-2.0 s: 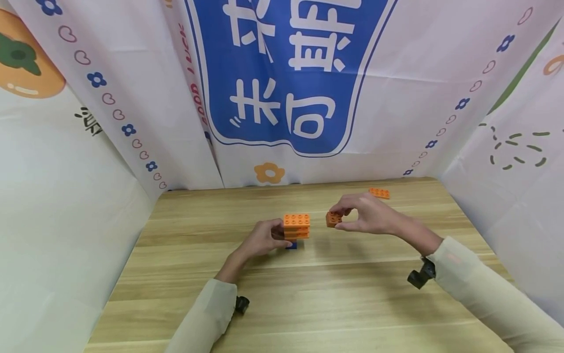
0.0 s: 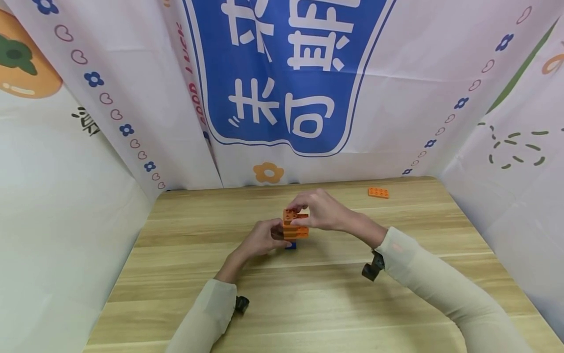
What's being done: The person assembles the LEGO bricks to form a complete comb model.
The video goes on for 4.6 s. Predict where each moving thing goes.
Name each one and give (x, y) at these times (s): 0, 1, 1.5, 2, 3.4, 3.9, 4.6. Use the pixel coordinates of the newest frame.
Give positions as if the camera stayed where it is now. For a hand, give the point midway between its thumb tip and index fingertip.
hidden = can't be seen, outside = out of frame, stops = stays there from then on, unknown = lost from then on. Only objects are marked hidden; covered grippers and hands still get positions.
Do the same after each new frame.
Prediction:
right hand: (282, 218) (282, 219) (281, 219) (289, 216) (341, 204) (352, 201) (362, 196)

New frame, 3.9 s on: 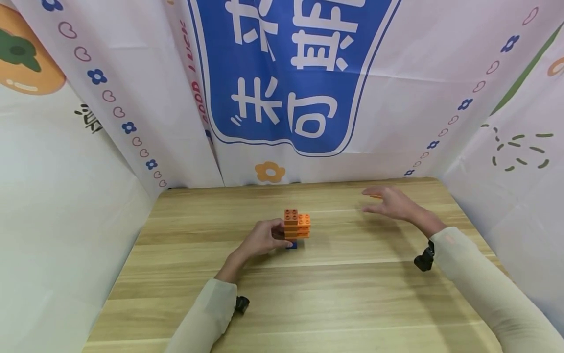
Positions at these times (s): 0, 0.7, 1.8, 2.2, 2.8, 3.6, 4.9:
flat orange LEGO plate: (377, 196) (380, 194) (380, 195) (380, 200) (378, 205) (373, 205) (346, 203)
right hand: (354, 201) (364, 197) (367, 197) (368, 200) (367, 205) (360, 205) (332, 205)

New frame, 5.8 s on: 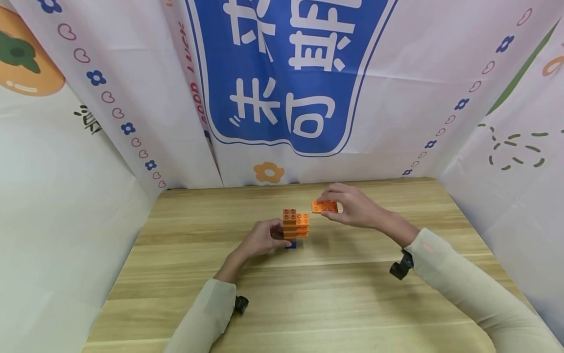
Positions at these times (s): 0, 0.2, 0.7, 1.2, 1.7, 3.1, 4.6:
flat orange LEGO plate: (324, 206) (320, 208) (309, 209) (301, 211) stops
right hand: (312, 209) (307, 210) (297, 212) (289, 214) (285, 215) (283, 215) (294, 220)

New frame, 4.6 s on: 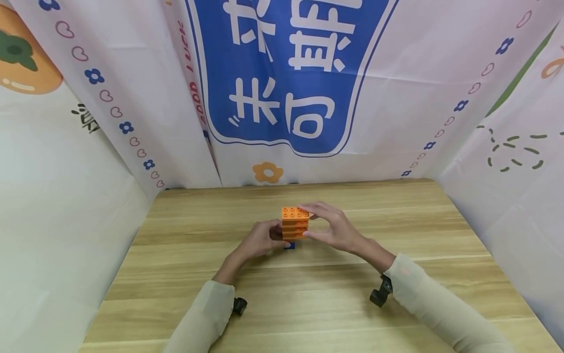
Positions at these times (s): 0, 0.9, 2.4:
brown square LEGO brick: (288, 222) (290, 200) (293, 202)
flat orange LEGO plate: (295, 213) (296, 193) (299, 198)
left hand: (281, 238) (282, 223) (283, 225)
right hand: (293, 221) (294, 202) (297, 207)

